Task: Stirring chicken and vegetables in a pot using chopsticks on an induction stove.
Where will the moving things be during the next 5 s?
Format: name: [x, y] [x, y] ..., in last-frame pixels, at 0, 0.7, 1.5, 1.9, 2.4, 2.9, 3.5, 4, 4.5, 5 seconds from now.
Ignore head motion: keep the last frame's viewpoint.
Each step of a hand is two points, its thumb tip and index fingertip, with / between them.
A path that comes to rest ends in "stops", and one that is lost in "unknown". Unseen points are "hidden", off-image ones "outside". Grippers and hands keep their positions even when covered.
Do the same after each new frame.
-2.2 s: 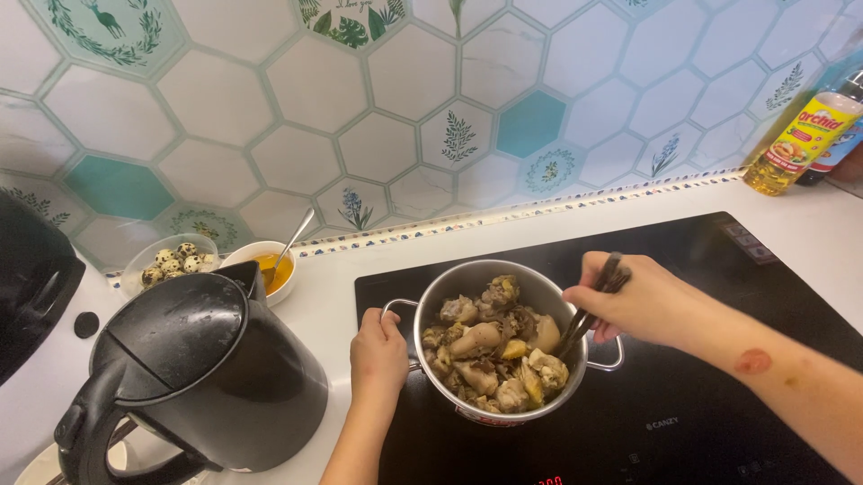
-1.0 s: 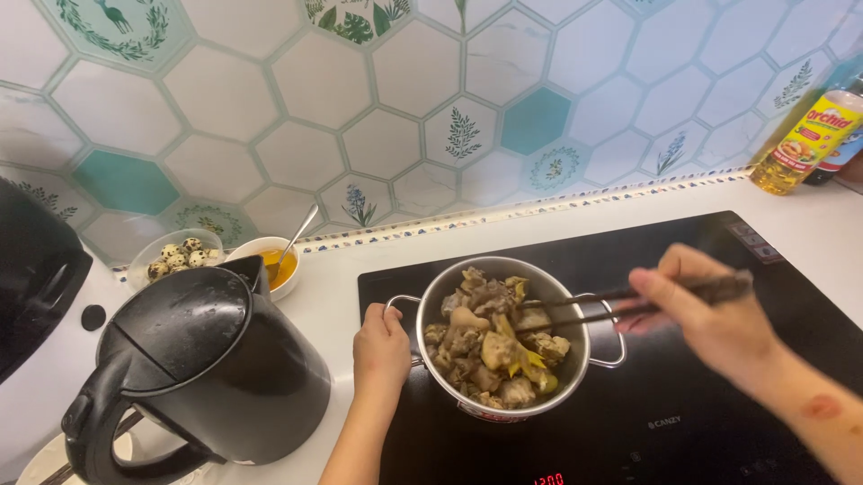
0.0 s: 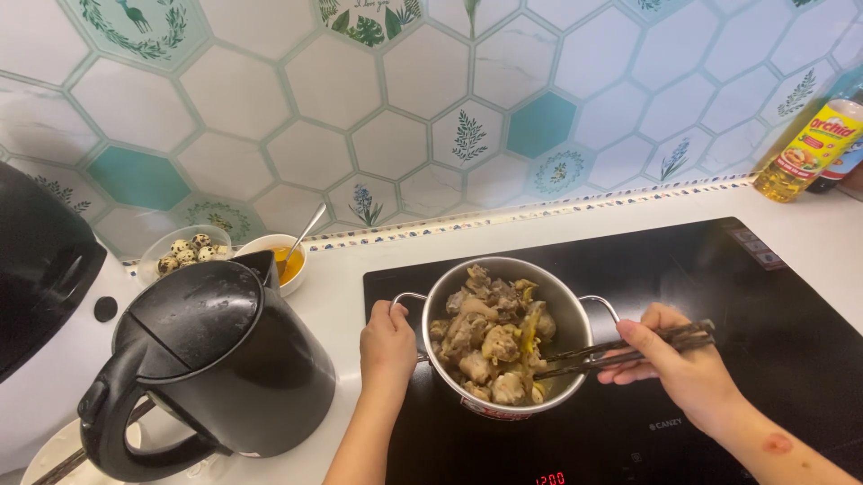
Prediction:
pair of dark wooden chopsticks: [618, 353] [642, 313] [601, 294] [534, 401] [537, 329] [501, 308] [569, 382] [543, 385] [615, 321] [534, 405]
right hand: [626, 328]/[630, 345] [666, 278]/[673, 302] [605, 297]/[613, 295] [511, 421]/[538, 404] [535, 340]/[552, 332] [491, 309]/[505, 311] [561, 417]/[570, 393] [548, 415]/[541, 406] [616, 330]/[624, 328] [525, 429]/[541, 415]

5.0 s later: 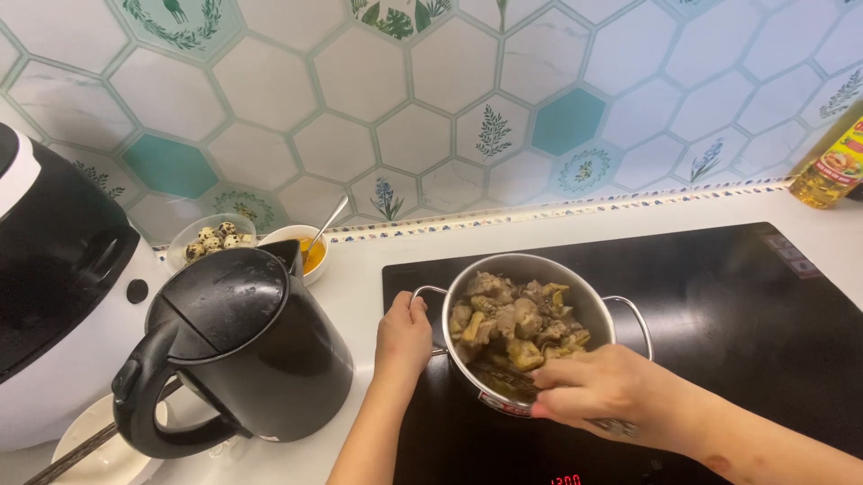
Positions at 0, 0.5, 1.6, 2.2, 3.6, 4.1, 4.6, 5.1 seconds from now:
pair of dark wooden chopsticks: [553, 400] [624, 294] [601, 274] [613, 302] [663, 256] [586, 291] [606, 290] [603, 256]
right hand: [542, 424]/[559, 411] [627, 297]/[629, 296] [601, 285]/[599, 278] [604, 310]/[616, 308] [667, 233]/[668, 244] [575, 277]/[603, 293] [592, 252]/[609, 270] [590, 223]/[613, 252]

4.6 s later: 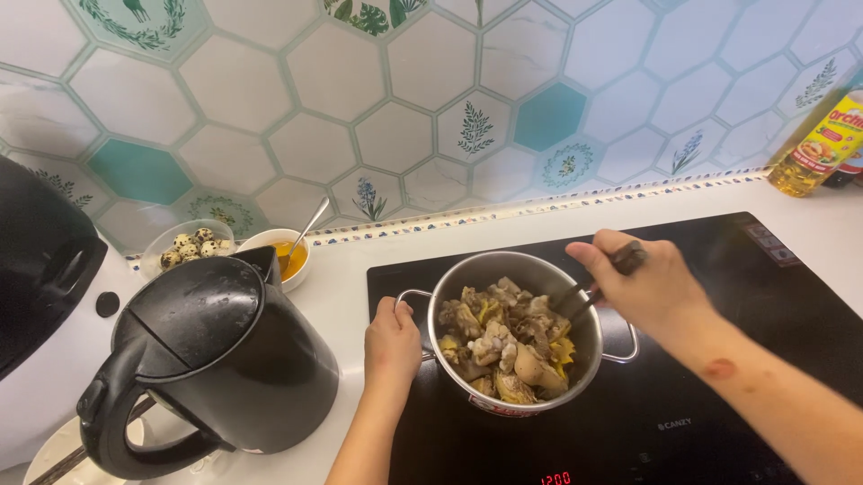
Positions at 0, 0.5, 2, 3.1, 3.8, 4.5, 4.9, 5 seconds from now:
pair of dark wooden chopsticks: [588, 288] [583, 255] [637, 262] [563, 406] [606, 364] [533, 410] [561, 390] [570, 385]
right hand: [573, 250]/[591, 268] [569, 222]/[593, 250] [642, 265]/[649, 257] [563, 436]/[580, 412] [616, 383]/[626, 373] [506, 430]/[531, 419] [552, 412]/[563, 404] [562, 406]/[568, 395]

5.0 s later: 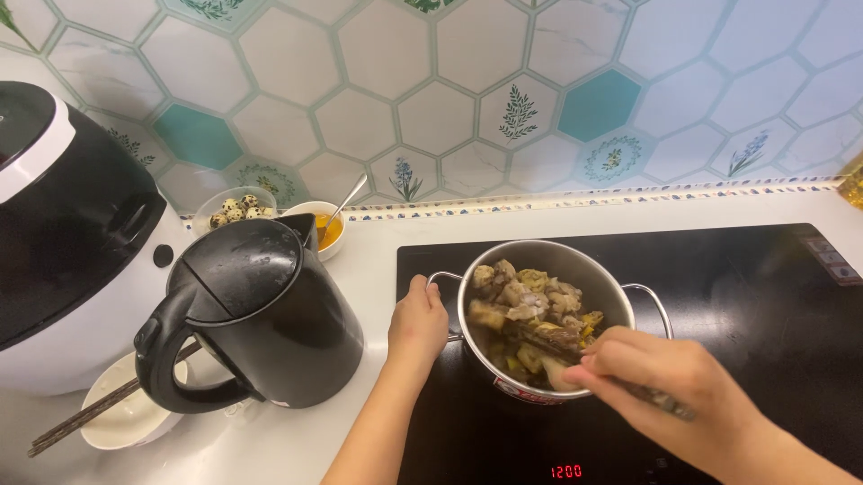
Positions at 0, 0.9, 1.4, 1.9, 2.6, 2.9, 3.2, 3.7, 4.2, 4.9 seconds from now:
pair of dark wooden chopsticks: [593, 368] [563, 371] [628, 324] [611, 278] [585, 252] [623, 289] [685, 223] [564, 238] [667, 233] [634, 256]
right hand: [582, 388]/[590, 378] [543, 382]/[567, 380] [619, 332]/[632, 330] [607, 268]/[624, 283] [588, 222]/[593, 243] [624, 282]/[636, 292] [703, 175]/[704, 204] [569, 191]/[574, 219] [673, 193]/[674, 220] [635, 217]/[642, 247]

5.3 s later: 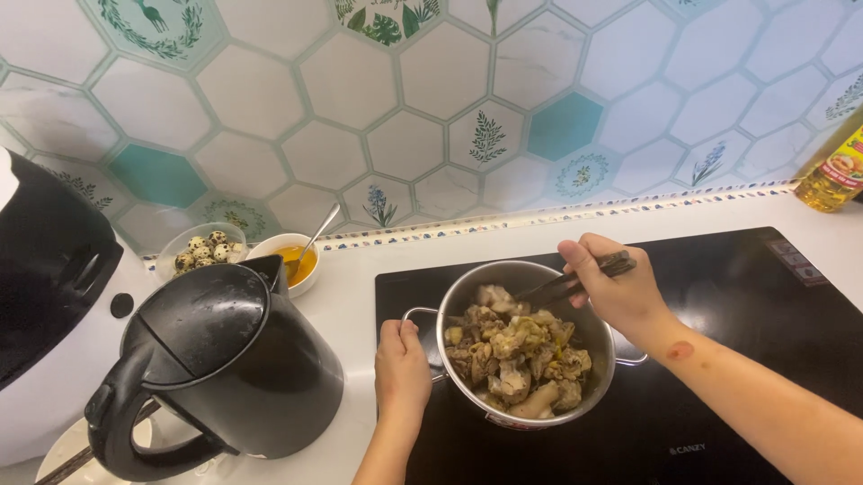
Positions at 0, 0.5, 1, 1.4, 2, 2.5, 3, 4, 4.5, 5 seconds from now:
pair of dark wooden chopsticks: [569, 283] [601, 300] [660, 264] [575, 379] [606, 344] [580, 399] [601, 424] [558, 432] [592, 376] [534, 294]
right hand: [566, 246]/[574, 276] [578, 263]/[598, 293] [659, 237]/[668, 239] [567, 393]/[588, 378] [604, 338]/[615, 339] [571, 422]/[589, 404] [597, 449]/[621, 446] [539, 447]/[564, 439] [589, 391]/[613, 391] [528, 294]/[535, 299]

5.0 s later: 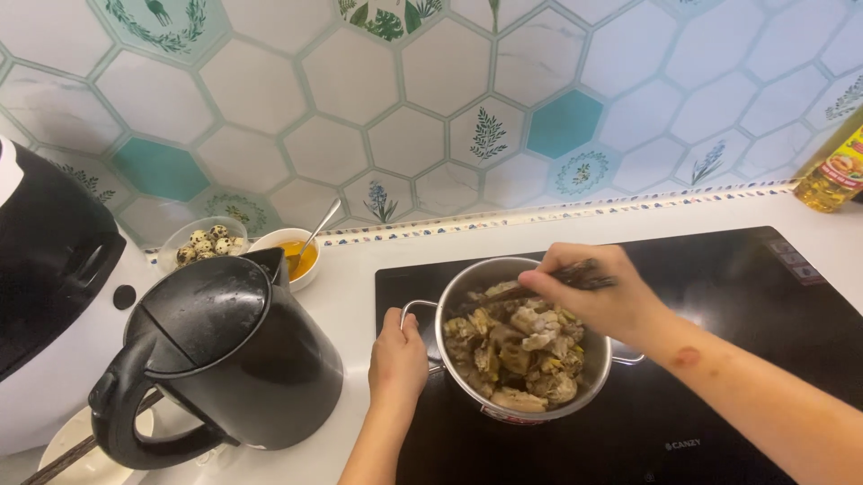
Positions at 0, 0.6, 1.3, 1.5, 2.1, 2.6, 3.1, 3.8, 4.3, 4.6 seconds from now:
pair of dark wooden chopsticks: [537, 287] [617, 306] [605, 311] [636, 290] [610, 272] [537, 262] [541, 248] [604, 323] [533, 381] [585, 362]
right hand: [531, 286]/[537, 291] [616, 291]/[640, 302] [576, 273]/[606, 301] [617, 246]/[643, 276] [603, 236]/[618, 265] [525, 264]/[558, 267] [534, 235]/[536, 244] [618, 274]/[614, 292] [511, 396]/[534, 391] [580, 358]/[579, 355]

